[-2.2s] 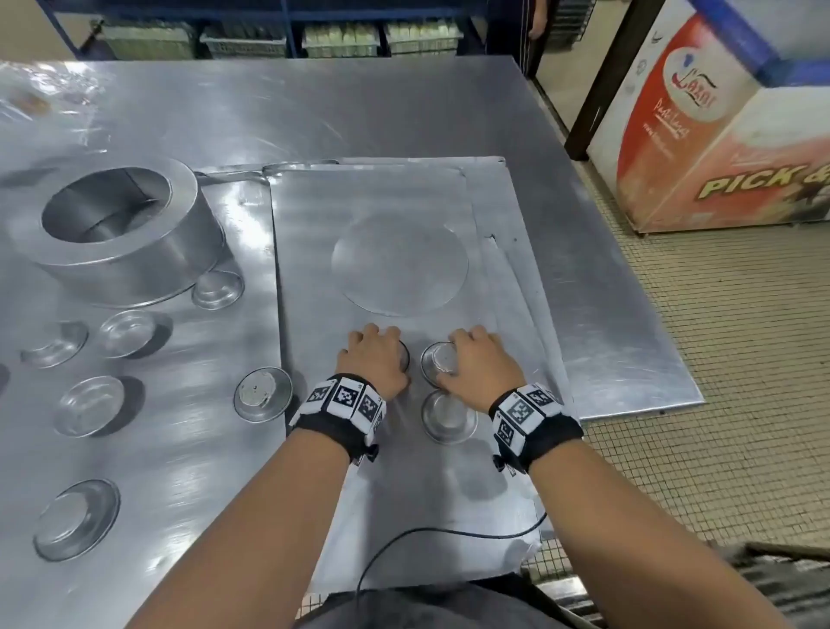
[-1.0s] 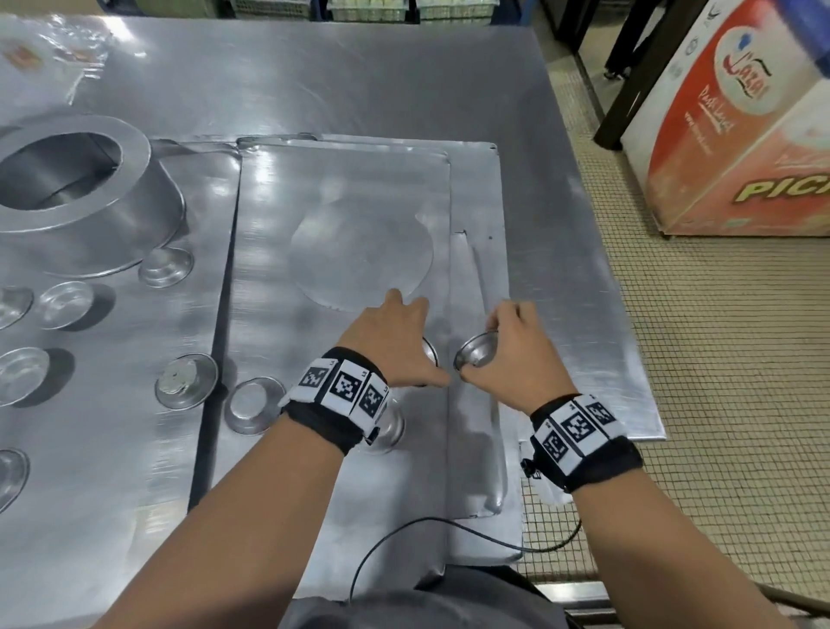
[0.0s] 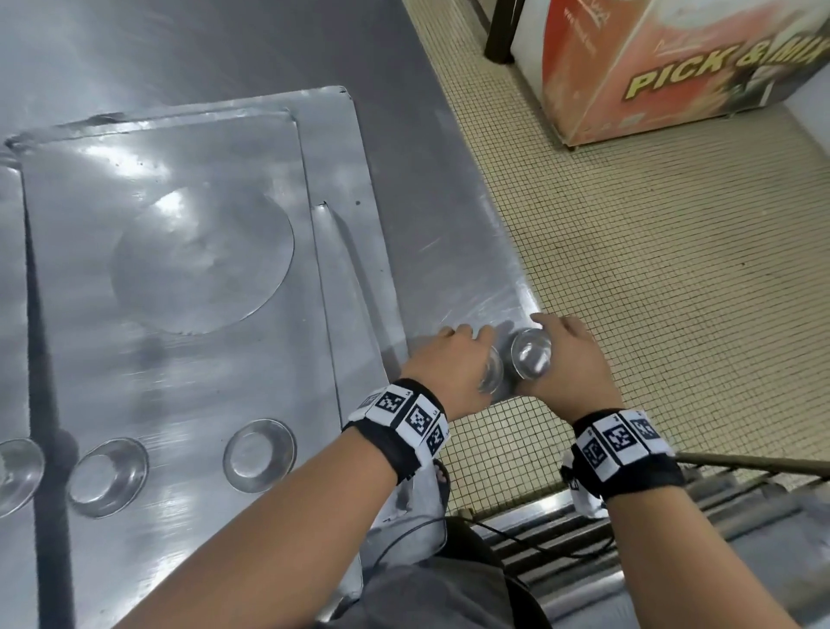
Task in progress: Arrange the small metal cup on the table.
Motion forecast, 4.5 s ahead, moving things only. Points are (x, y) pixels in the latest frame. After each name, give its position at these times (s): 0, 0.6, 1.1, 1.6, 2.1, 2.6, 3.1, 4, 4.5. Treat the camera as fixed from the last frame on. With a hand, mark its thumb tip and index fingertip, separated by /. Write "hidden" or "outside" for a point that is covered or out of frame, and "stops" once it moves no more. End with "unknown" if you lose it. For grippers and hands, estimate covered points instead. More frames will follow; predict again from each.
small metal cup: (108, 476) (108, 476) (108, 476) (127, 463) (177, 437) (240, 406) (380, 335) (471, 303) (456, 305)
small metal cup: (259, 454) (259, 454) (259, 454) (244, 458) (250, 455) (310, 389) (450, 326) (512, 300) (507, 295)
left hand: (491, 394)/(487, 343) (465, 371)/(455, 344) (230, 416)/(227, 401) (115, 499)/(116, 457) (162, 498)/(123, 453) (250, 421)/(203, 421) (392, 371)/(354, 364) (488, 326)/(459, 286) (446, 306)/(431, 288)
right hand: (516, 392)/(534, 326) (509, 381)/(509, 315) (293, 450)/(297, 401) (233, 506)/(232, 434) (237, 508)/(239, 429) (291, 424)/(316, 376) (438, 360)/(462, 348) (499, 331)/(523, 277) (485, 321)/(509, 264)

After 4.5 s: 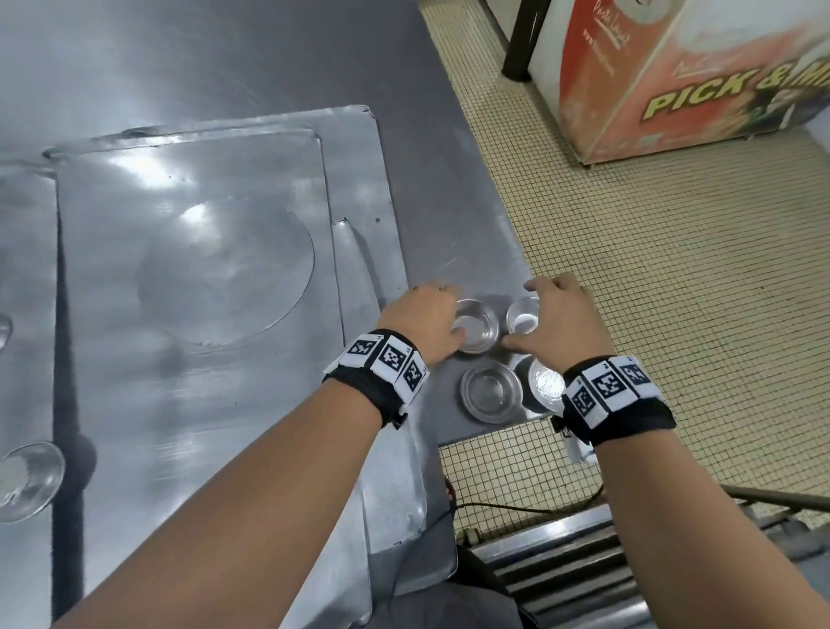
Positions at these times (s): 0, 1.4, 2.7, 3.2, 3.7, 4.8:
small metal cup: hidden outside (152, 360) (398, 270) (470, 263) hidden
small metal cup: (26, 481) (13, 486) (260, 337) (460, 274) (502, 267) (505, 271)
left hand: (464, 328)/(450, 308) outside (185, 366)/(121, 392) (413, 297)/(387, 261) (485, 284)/(456, 269) (250, 325)/(232, 297)
right hand: (502, 343)/(528, 287) outside/(1, 471) (248, 366)/(277, 343) (452, 307)/(466, 265) (503, 292)/(514, 255) (302, 322)/(303, 276)

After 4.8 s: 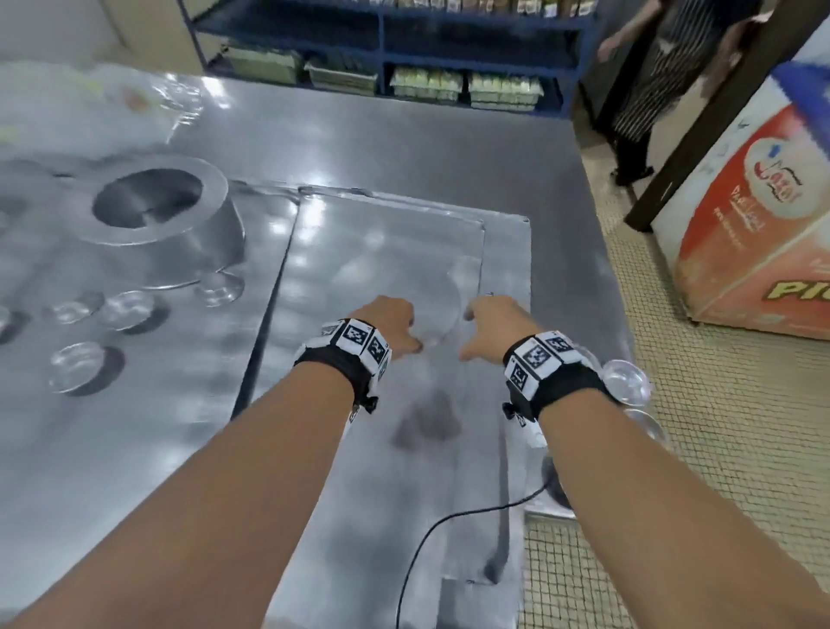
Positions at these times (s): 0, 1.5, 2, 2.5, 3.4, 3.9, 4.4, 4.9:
small metal cup: (77, 366) (137, 347) (283, 338) (446, 324) (585, 320) (579, 324) stops
small metal cup: (219, 288) (239, 328) (344, 328) (491, 321) (608, 329) (610, 330) (613, 336) (613, 336)
left hand: (421, 344)/(409, 320) (155, 361)/(127, 332) (298, 360)/(288, 337) (453, 341)/(440, 328) (583, 330)/(577, 317) (580, 329)/(568, 308) (443, 315)/(436, 296) (169, 312)/(169, 286)
right hand: (461, 356)/(469, 323) (209, 345)/(240, 298) (325, 344)/(348, 310) (483, 328)/(507, 328) (610, 341)/(626, 323) (613, 342)/(626, 315) (480, 327)/(495, 307) (202, 313)/(228, 292)

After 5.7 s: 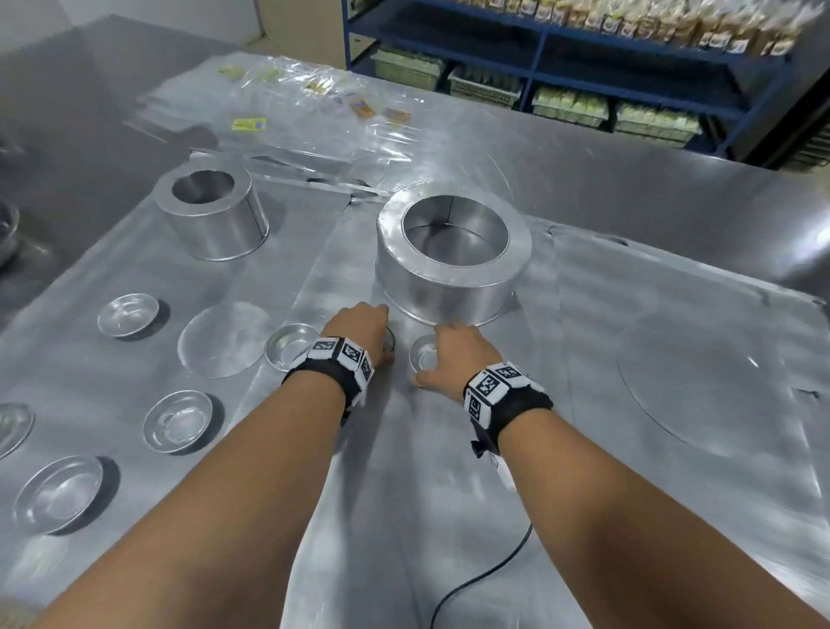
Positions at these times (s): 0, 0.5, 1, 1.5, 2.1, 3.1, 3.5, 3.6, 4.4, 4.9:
small metal cup: (385, 341) (467, 363) (577, 392) (757, 423) outside outside outside stops
small metal cup: (425, 354) (481, 378) (621, 414) (810, 452) outside outside hidden hidden hidden hidden
small metal cup: (178, 420) (178, 420) (178, 420) (178, 420) (178, 420) (178, 420) (178, 420) (178, 420) (178, 420) (200, 405)
left hand: (391, 356)/(373, 327) (444, 379)/(422, 332) (595, 416)/(567, 399) (798, 475)/(754, 400) outside outside outside outside (431, 378)/(413, 360) (214, 406)/(187, 400)
right hand: (414, 379)/(439, 345) (471, 405)/(491, 364) (607, 451)/(628, 410) (802, 492)/(812, 443) outside outside outside outside (496, 390)/(503, 368) (295, 376)/(302, 335)

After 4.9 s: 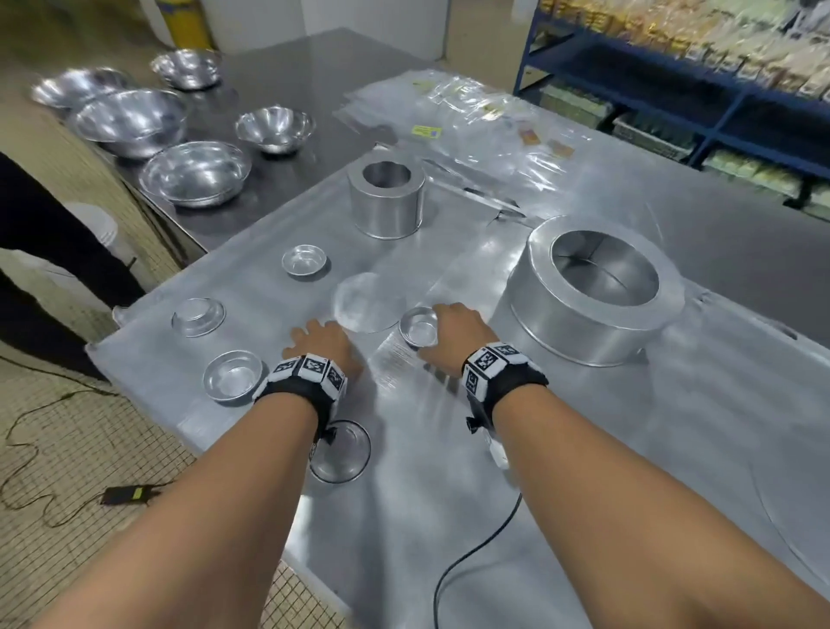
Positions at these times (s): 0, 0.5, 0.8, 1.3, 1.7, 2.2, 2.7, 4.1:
small metal cup: (348, 352) (365, 344) (375, 339) (590, 409) (825, 507) outside outside outside
small metal cup: (420, 327) (422, 333) (458, 349) (648, 430) outside outside outside outside
left hand: (352, 352)/(331, 341) (356, 353)/(335, 344) (386, 352)/(361, 331) (593, 432)/(565, 393) outside/(773, 497) outside outside outside
right hand: (423, 351)/(436, 319) (411, 356)/(434, 318) (445, 377)/(469, 335) (632, 469)/(659, 410) outside outside outside outside

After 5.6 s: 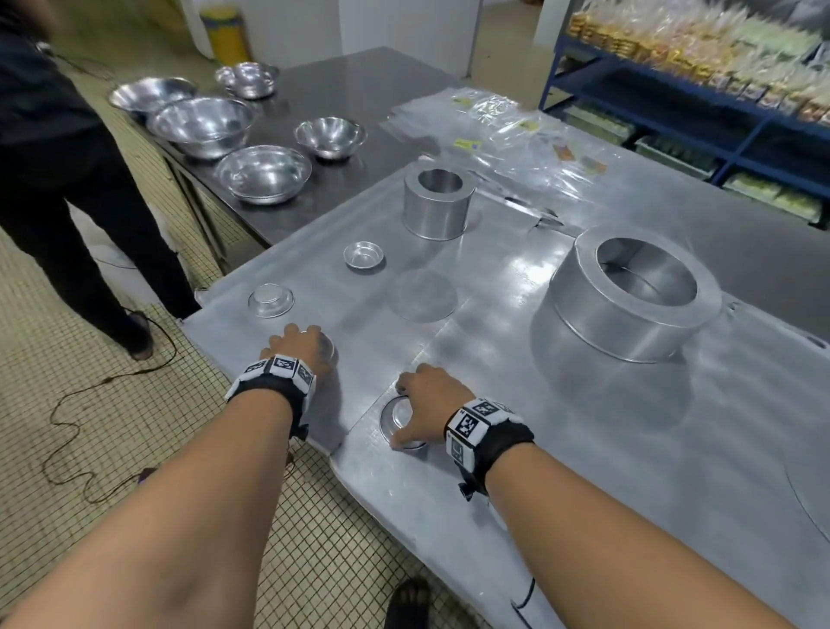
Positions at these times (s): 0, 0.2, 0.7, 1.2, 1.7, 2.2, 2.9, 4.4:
small metal cup: (323, 348) (332, 352) (404, 353) (571, 389) outside outside outside outside
small metal cup: (405, 420) (415, 428) (468, 460) (633, 480) outside outside outside hidden
left hand: (325, 365)/(318, 347) (342, 366)/(316, 338) (413, 371)/(391, 337) (559, 412)/(543, 366) (808, 523)/(791, 472) outside outside outside
right hand: (394, 443)/(402, 395) (404, 439)/(413, 399) (457, 479)/(458, 425) (600, 485)/(612, 438) outside outside outside outside

